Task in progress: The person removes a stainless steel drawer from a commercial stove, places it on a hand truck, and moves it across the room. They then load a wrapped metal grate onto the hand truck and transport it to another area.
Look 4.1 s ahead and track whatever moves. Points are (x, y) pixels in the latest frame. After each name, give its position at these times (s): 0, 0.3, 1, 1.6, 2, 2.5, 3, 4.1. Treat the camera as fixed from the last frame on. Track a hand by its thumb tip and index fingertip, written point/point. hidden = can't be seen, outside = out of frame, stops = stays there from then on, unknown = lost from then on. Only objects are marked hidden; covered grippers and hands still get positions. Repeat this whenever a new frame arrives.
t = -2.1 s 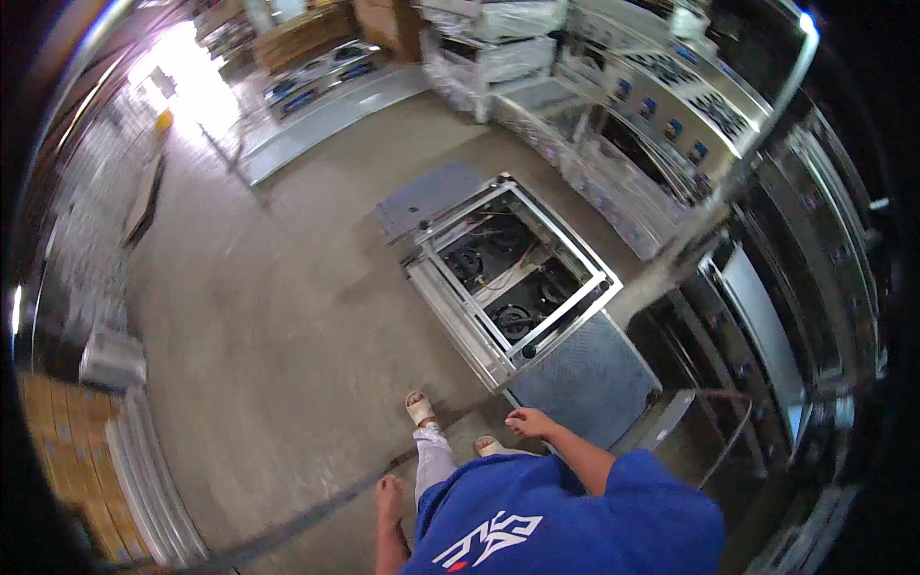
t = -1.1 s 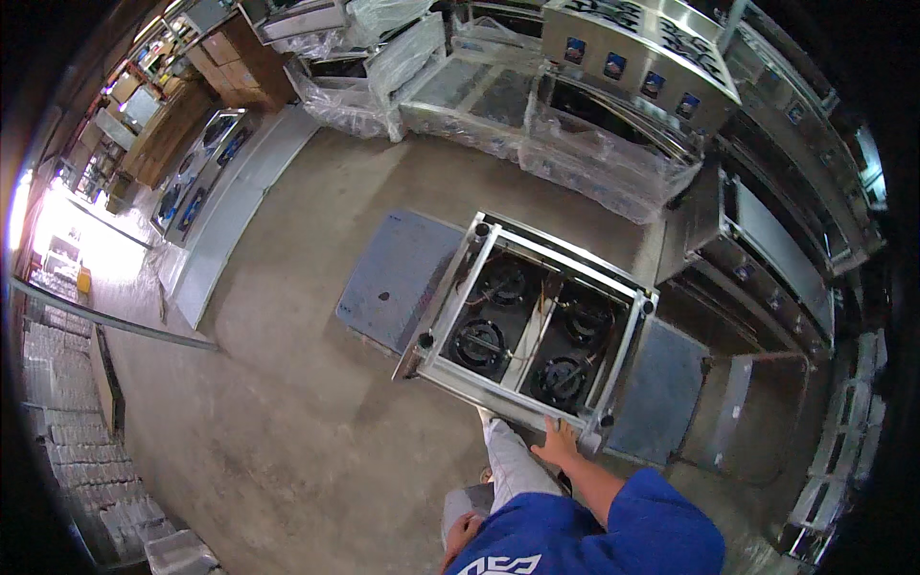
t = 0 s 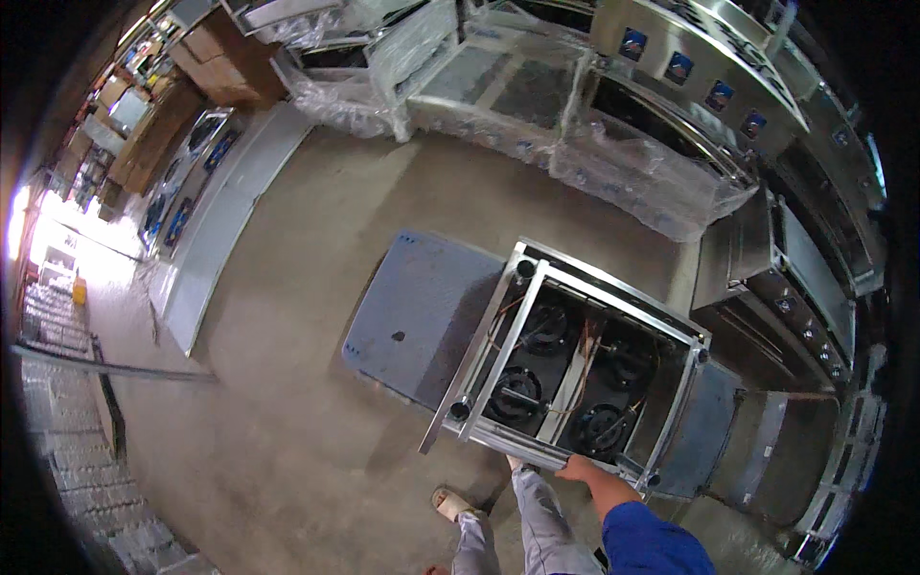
left hand: (439, 566)/(437, 559) (405, 551)/(409, 546) (428, 471)/(436, 482) (467, 456)/(480, 452) (493, 438)/(494, 434) (510, 443)/(506, 429) (509, 441)/(501, 432) (525, 448)/(513, 442)
right hand: (552, 475)/(565, 468) (558, 471)/(569, 468) (580, 462)/(595, 461) (599, 432)/(616, 436) (632, 360)/(643, 364) (640, 336)/(662, 326) (649, 328)/(661, 324) (652, 329)/(661, 323)

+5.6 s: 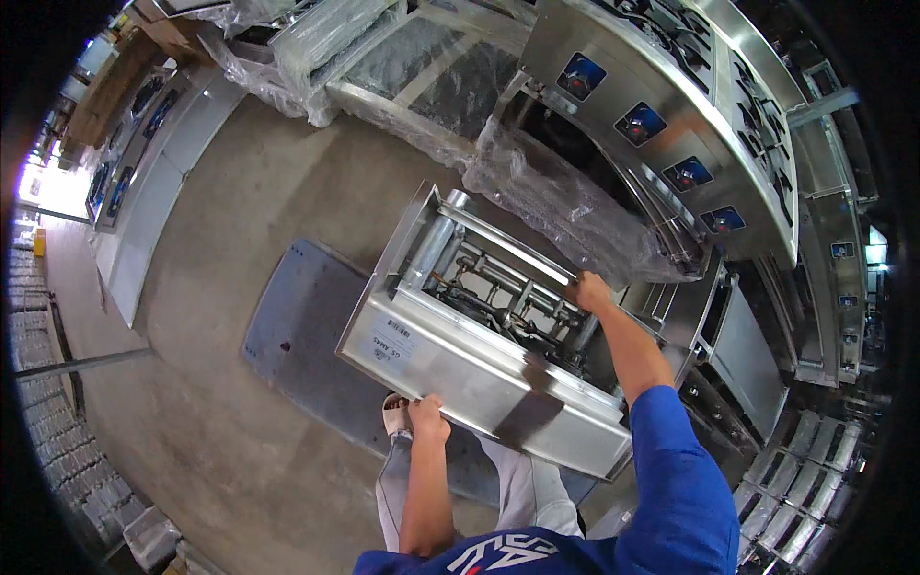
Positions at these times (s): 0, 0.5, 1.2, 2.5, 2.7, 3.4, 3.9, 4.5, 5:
stainless steel four-burner stove: (500, 338) (499, 334) (501, 326) (542, 285) (561, 285) (550, 291) (553, 302) (554, 296) (547, 305)
left hand: (438, 401)/(427, 382) (439, 395)/(427, 379) (444, 391)/(438, 375) (477, 342)/(471, 333) (460, 376)/(457, 367) (430, 398)/(431, 393) (460, 305)/(450, 303) (464, 302)/(456, 301) (468, 309)/(455, 311)
right hand: (566, 288)/(576, 284) (567, 294)/(577, 290) (564, 292)/(577, 280) (561, 355)/(554, 319) (567, 341)/(560, 304) (545, 362)/(538, 329) (535, 368)/(530, 338) (544, 360)/(536, 329) (587, 382)/(588, 351)

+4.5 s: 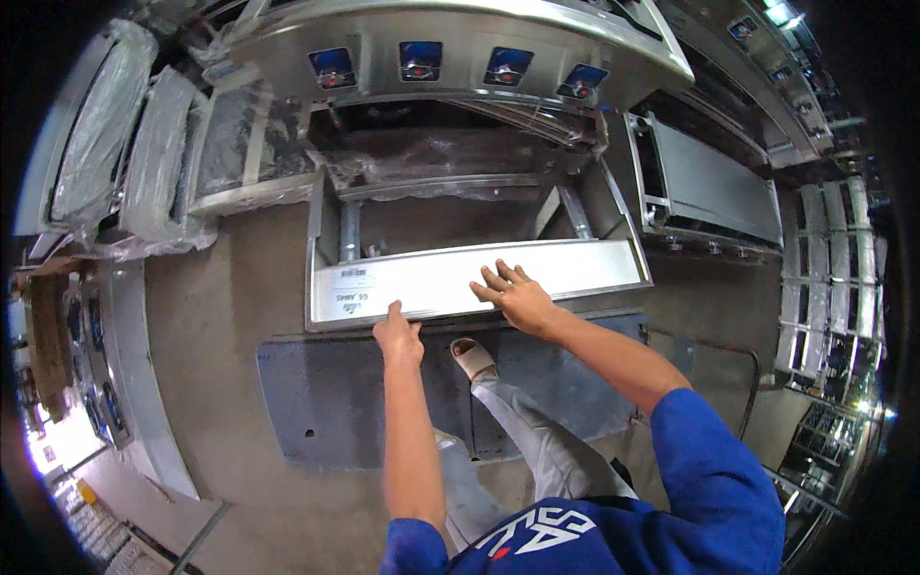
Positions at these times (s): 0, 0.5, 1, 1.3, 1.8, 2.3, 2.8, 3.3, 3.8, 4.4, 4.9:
stainless steel four-burner stove: (471, 244) (470, 256) (478, 260) (486, 268) (478, 281) (501, 292) (509, 246) (491, 239) (485, 247) (494, 255) (500, 267)
blue platform hand truck: (463, 398) (463, 398) (463, 398) (463, 398) (463, 398) (463, 398) (519, 387) (553, 388) (543, 404) (488, 400) (427, 422)
left hand: (398, 301)/(395, 303) (402, 305)/(400, 312) (446, 294)/(390, 268) (453, 310)/(414, 279) (447, 292)/(414, 272) (440, 288)/(411, 272) (415, 281)/(389, 265) (411, 275)/(372, 260) (411, 276)/(377, 256) (428, 274)/(391, 254) (442, 281)/(403, 265)
right hand: (500, 303)/(473, 283) (555, 297)/(535, 271) (549, 281)/(528, 255) (543, 282)/(525, 256) (544, 271)/(526, 249) (553, 318)/(569, 291) (742, 426)/(748, 433) (722, 433)/(716, 443) (703, 440)/(698, 449) (656, 464)/(661, 471) (609, 490)/(622, 492)

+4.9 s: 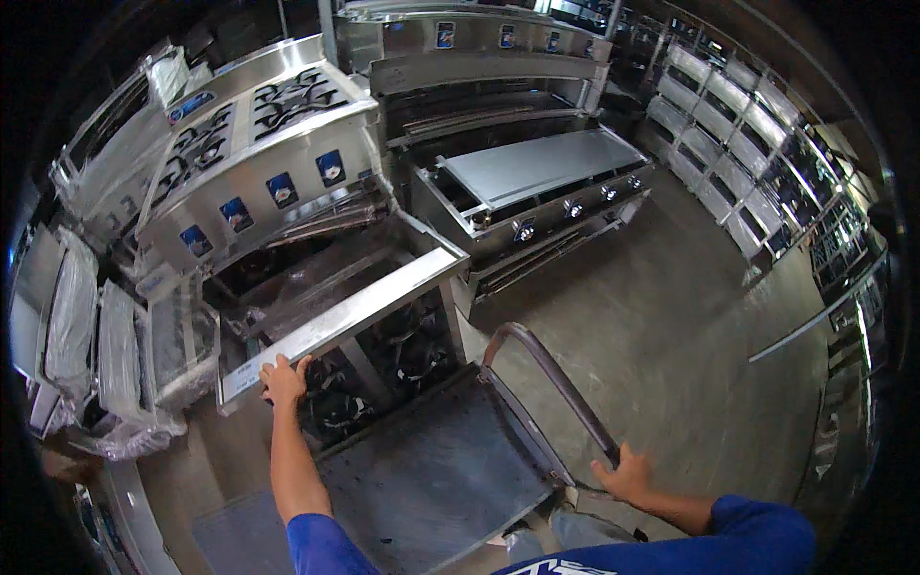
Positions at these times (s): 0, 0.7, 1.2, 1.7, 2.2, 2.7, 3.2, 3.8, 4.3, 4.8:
stainless steel four-burner stove: (352, 331) (326, 337) (331, 321) (322, 333) (325, 333) (326, 324) (332, 324) (324, 342) (326, 358) (348, 338)
blue platform hand truck: (388, 503) (338, 535) (303, 536) (303, 536) (298, 545) (293, 544) (250, 541) (227, 543) (233, 533) (233, 533)
left hand: (308, 358)/(282, 361) (313, 357)/(284, 360) (313, 362)/(288, 366) (316, 359)/(280, 362) (438, 432)/(445, 446) (414, 447)/(431, 473) (336, 505)/(356, 536) (264, 536)/(275, 563) (329, 420)/(324, 448) (333, 408)/(327, 412)
right hand: (594, 465)/(619, 458) (531, 492)/(533, 479) (417, 309)/(400, 285) (396, 322)/(385, 305) (396, 319)/(391, 306) (394, 321)/(394, 307) (394, 326)/(400, 312) (426, 338)/(429, 332) (447, 368)/(447, 366) (449, 363)/(445, 361)

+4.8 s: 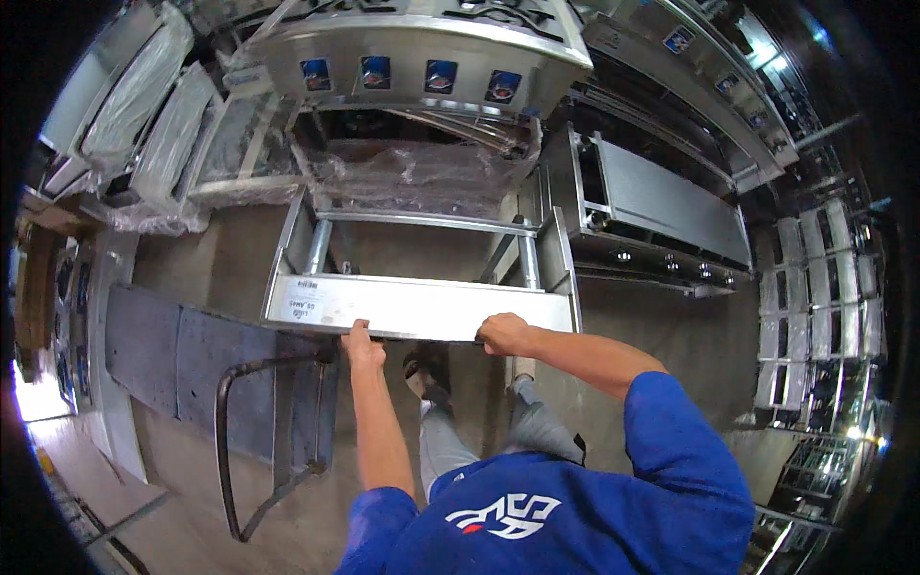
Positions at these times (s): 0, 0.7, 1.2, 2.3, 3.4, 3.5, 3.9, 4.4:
stainless steel four-burner stove: (424, 280) (435, 263) (427, 251) stops
blue platform hand truck: (208, 371) (208, 371) (208, 371) (188, 385) (171, 407) (175, 409) (181, 412) (179, 418)
left hand: (366, 320)/(357, 315) (375, 255)/(370, 259) (384, 230)/(378, 234) (229, 528)/(252, 541) (242, 538)/(249, 552) (240, 541)/(247, 555) (225, 564)/(227, 570) outside
right hand: (493, 346)/(490, 341) (499, 302)/(499, 290) (501, 252)/(504, 241) (436, 292)/(434, 264) (258, 419)/(261, 412) (265, 430)/(266, 426) (275, 509)/(278, 505) (275, 529)/(285, 523)

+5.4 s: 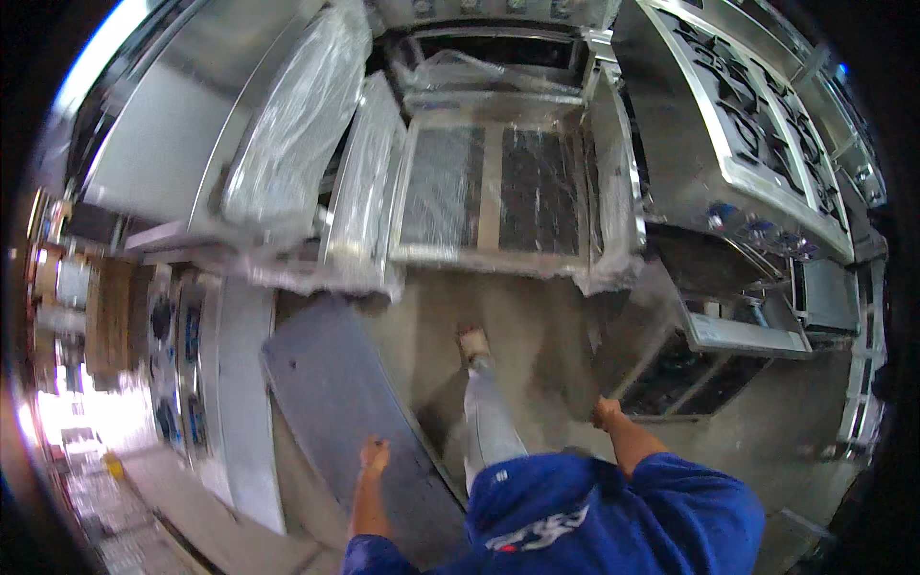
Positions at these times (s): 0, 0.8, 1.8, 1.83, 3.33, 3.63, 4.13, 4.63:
bubble-wrapped stove with grates: (492, 190) (492, 194) (495, 201) (499, 200) (496, 237) (494, 232) (494, 231) (489, 237)
left hand: (386, 443)/(373, 438) (431, 246)/(421, 273) (430, 256)/(434, 267) (433, 255)/(436, 266) (426, 292)/(431, 294) (424, 287)/(429, 289) (395, 264)/(384, 267) (392, 267)/(388, 280)
right hand: (585, 385)/(582, 393) (554, 268)/(547, 276) (559, 275)/(545, 276) (560, 276)/(546, 276) (548, 309)/(536, 309) (546, 304)/(535, 301) (590, 285)/(607, 292) (585, 286)/(592, 290)

